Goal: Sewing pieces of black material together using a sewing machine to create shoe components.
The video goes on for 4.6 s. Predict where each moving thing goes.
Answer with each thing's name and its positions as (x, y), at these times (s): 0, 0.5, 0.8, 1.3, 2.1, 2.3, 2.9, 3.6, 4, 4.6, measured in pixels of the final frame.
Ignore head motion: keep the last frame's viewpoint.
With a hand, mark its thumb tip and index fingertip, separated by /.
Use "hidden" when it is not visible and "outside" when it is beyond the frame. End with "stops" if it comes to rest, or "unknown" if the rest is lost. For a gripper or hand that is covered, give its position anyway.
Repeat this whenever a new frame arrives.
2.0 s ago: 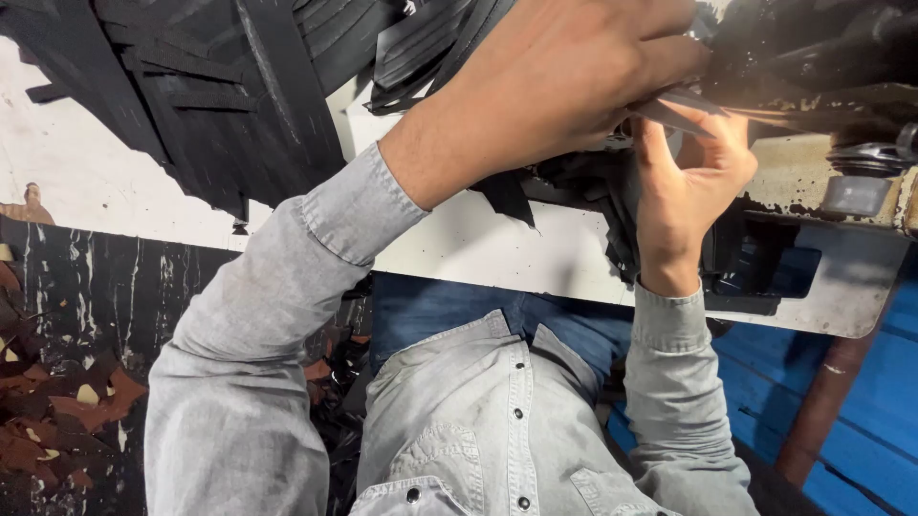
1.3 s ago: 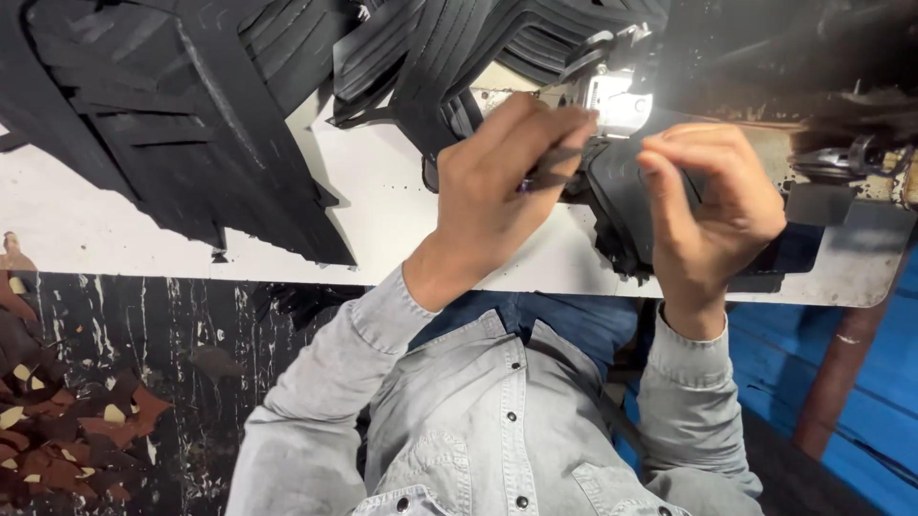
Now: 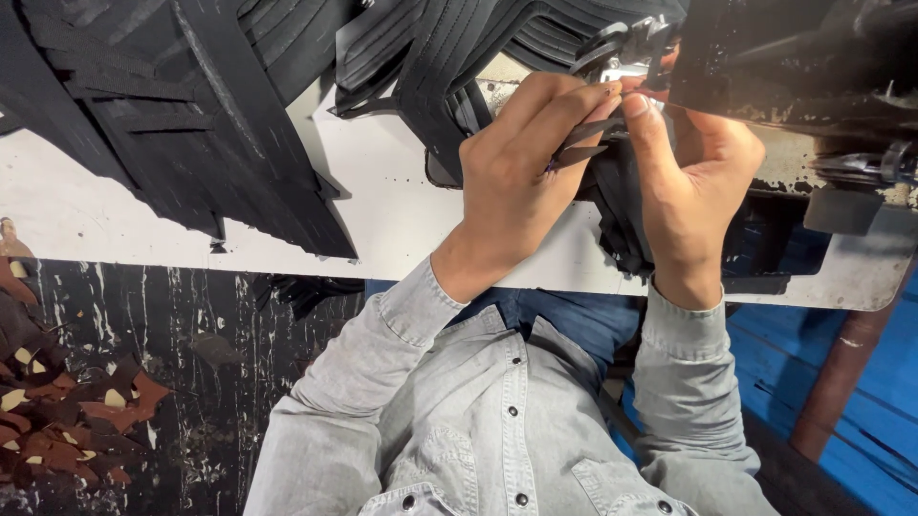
purple thread snips: (571, 148) (570, 147) (557, 153) (561, 149) (577, 150) (580, 173) (563, 167) (544, 196) (572, 221) (580, 255)
black V-shaped shoe piece: hidden hidden hidden hidden hidden hidden hidden (636, 165) (619, 157) (488, 197)
left hand: (606, 112)/(611, 83) (603, 121)/(616, 72) (603, 112)/(595, 93) (602, 111)/(579, 114) (601, 115)/(611, 75) (605, 125)/(621, 80) (598, 107)/(612, 59) (558, 185)/(551, 155) (575, 196)/(565, 194) (466, 174)/(468, 158)
right hand: (632, 101)/(643, 80) (631, 94)/(647, 82) (662, 98)/(672, 74) (677, 103)/(674, 85) (622, 96)/(644, 72) (664, 106)/(691, 82) (712, 118)/(717, 110) (644, 106)/(651, 130) (658, 230)/(654, 246) (585, 166)/(558, 118)

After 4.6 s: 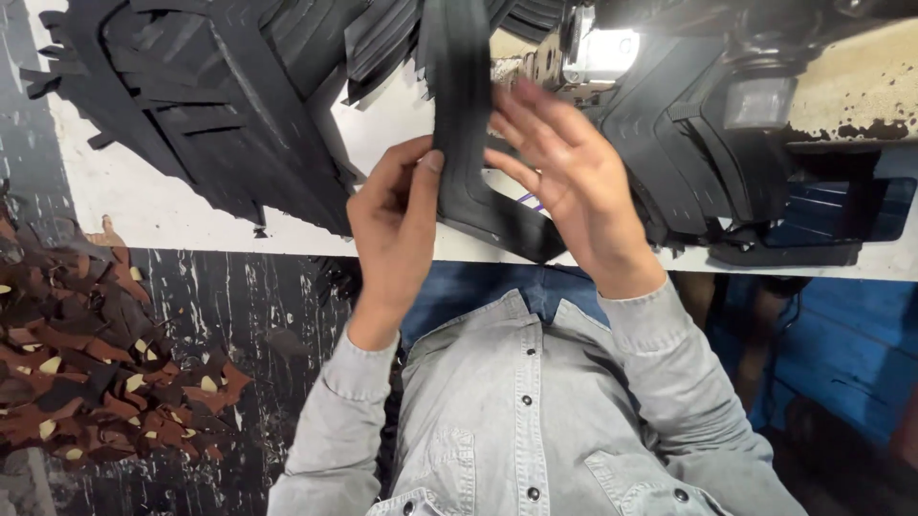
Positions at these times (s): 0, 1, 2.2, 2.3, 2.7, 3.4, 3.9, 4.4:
black V-shaped shoe piece: (462, 179) (555, 136) (544, 120) (517, 167) (548, 125) (548, 111) (560, 109) (558, 103)
left hand: (435, 160)/(440, 145) (522, 90)/(516, 46) (512, 119)/(506, 83) (504, 168)/(498, 140) (513, 120)/(508, 59) stops
right hand: (543, 137)/(519, 93) (616, 88)/(600, 123) (618, 132)/(600, 95) (578, 131)/(597, 81) (589, 81)/(588, 68) (588, 92)/(585, 76) (810, 243)/(761, 202) (702, 317)/(683, 250)

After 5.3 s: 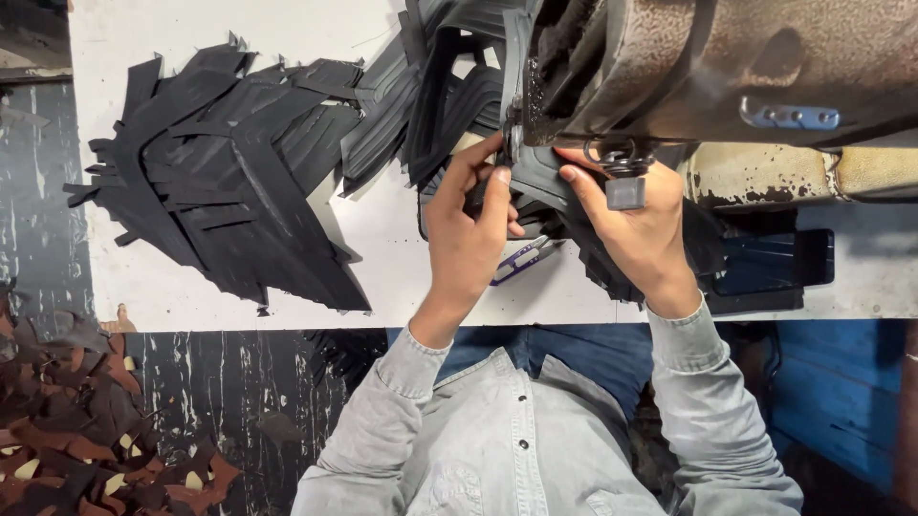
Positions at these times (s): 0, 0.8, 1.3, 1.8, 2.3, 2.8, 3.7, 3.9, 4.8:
purple thread snips: (519, 261) (519, 261) (519, 261) (519, 261) (469, 224) (435, 210) stops
black V-shaped shoe piece: (531, 169) (525, 152) (513, 80) (501, 52) (484, 73) hidden hidden hidden hidden
black V-shaped shoe piece: hidden (655, 210) (655, 210) (655, 210) (653, 212) (505, 319) (506, 252) (509, 219) (510, 148)
left hand: (506, 173)/(505, 137) (500, 241)/(497, 195) (501, 209)/(500, 169) (495, 153)/(491, 123) (486, 255)/(495, 237) (509, 227)/(500, 181) (501, 241)/(486, 191) (503, 230)/(485, 183) (496, 240)/(486, 189)
right hand: (567, 173)/(567, 146) (526, 247)/(548, 181) (527, 228)/(547, 164) (563, 188)/(581, 140) (602, 237)/(630, 196) (507, 340)/(523, 314) (546, 244)/(546, 228) (551, 219)/(546, 202) (538, 192)/(540, 164)

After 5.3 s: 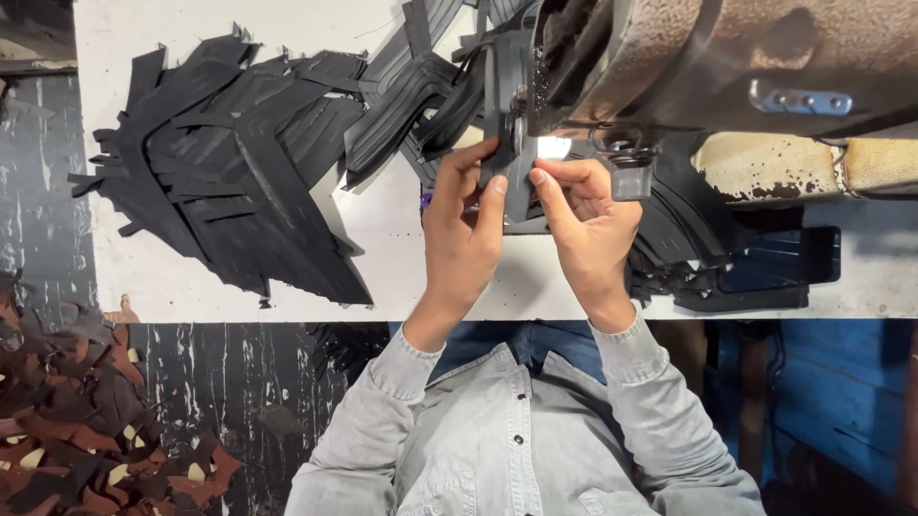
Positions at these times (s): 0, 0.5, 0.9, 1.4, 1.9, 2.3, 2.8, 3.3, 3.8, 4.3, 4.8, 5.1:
black V-shaped shoe piece: (509, 86) (509, 65) (497, 102) (509, 249) (494, 230) (501, 175) (498, 103) (492, 152) (499, 131) (501, 93) (484, 98) (483, 108)
black V-shaped shoe piece: (667, 201) (667, 201) (667, 201) (667, 201) (667, 201) (667, 201) (667, 201) (667, 201) (667, 201) (667, 201) (602, 213) (567, 219)
left hand: (500, 183)/(493, 148) (491, 89)/(481, 47) (488, 145)/(499, 127) (497, 200)/(482, 145) (494, 254)/(473, 196) (493, 183)/(476, 125) (499, 128)/(491, 67) (492, 187)/(492, 158) (492, 239)/(483, 207) (495, 167)/(487, 117) (497, 138)/(489, 104) (481, 155)/(497, 70)
right hand: (542, 181)/(544, 164) (572, 187)/(560, 177) (603, 200)/(583, 188) (527, 183)/(528, 160) (527, 185)/(524, 164) (531, 180)/(526, 162) (547, 176)/(536, 153) (527, 186)/(527, 167) (527, 184)/(525, 166) (534, 181)/(529, 165) (533, 97)/(528, 92) (559, 143)/(557, 124)

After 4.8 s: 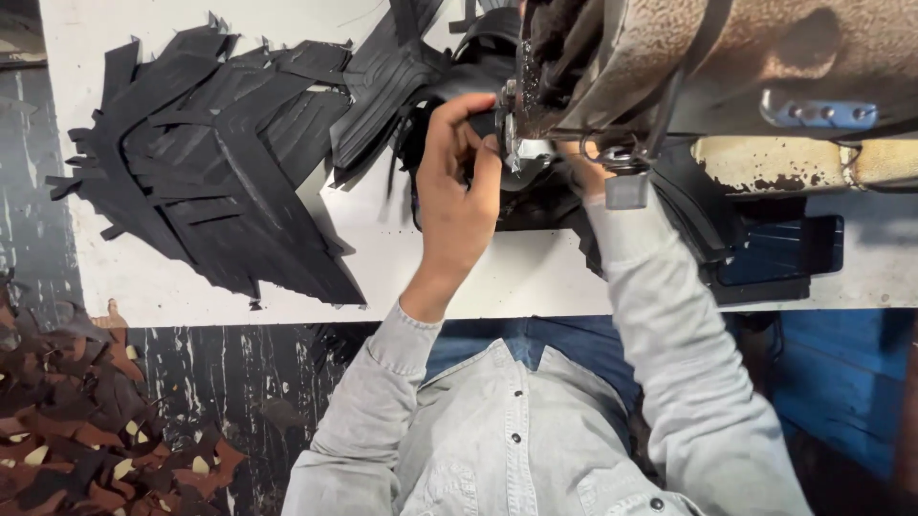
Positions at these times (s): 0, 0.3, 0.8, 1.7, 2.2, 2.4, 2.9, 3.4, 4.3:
black V-shaped shoe piece: (480, 93) (480, 106) (458, 91) (458, 91) (458, 91) (458, 91) hidden hidden hidden
black V-shaped shoe piece: (613, 215) (576, 225) (510, 242) (515, 248) (518, 194) (521, 164) (521, 146) (510, 103) (491, 75)
black V-shaped shoe piece: hidden hidden (631, 199) (631, 199) (631, 199) (631, 199) (631, 199) (602, 193) (502, 275)
left hand: (494, 139)/(485, 102) (477, 158)/(493, 67) (506, 187)/(496, 138) (499, 197)/(489, 144) (502, 212)/(492, 165) (502, 178)/(495, 142) (492, 188)/(483, 140) (497, 216)/(493, 170) (500, 228)/(496, 180)
right hand: (533, 89)/(527, 82) (560, 141)/(559, 121) (514, 276)/(529, 236) (538, 265)/(541, 239) (556, 199)/(553, 168) (562, 166)/(568, 151) (520, 221)/(546, 159) (592, 183)/(612, 154) (507, 310)/(515, 301)

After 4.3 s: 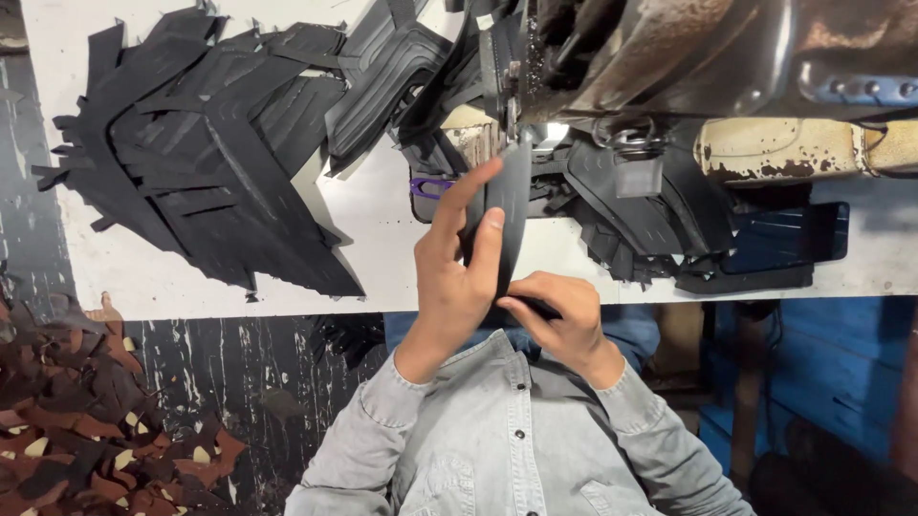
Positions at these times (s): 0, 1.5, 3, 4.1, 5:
black V-shaped shoe piece: (499, 265) (511, 196) (504, 172) (494, 111) (492, 40)
left hand: (497, 216)/(492, 165) (494, 223)/(478, 168) (487, 188)/(480, 177) (484, 204)/(478, 154) (489, 37)/(493, 16)
right hand: (504, 301)/(513, 291) (546, 215)/(541, 189) (562, 179)/(557, 157) (530, 164)/(532, 148) (555, 162)/(557, 123)

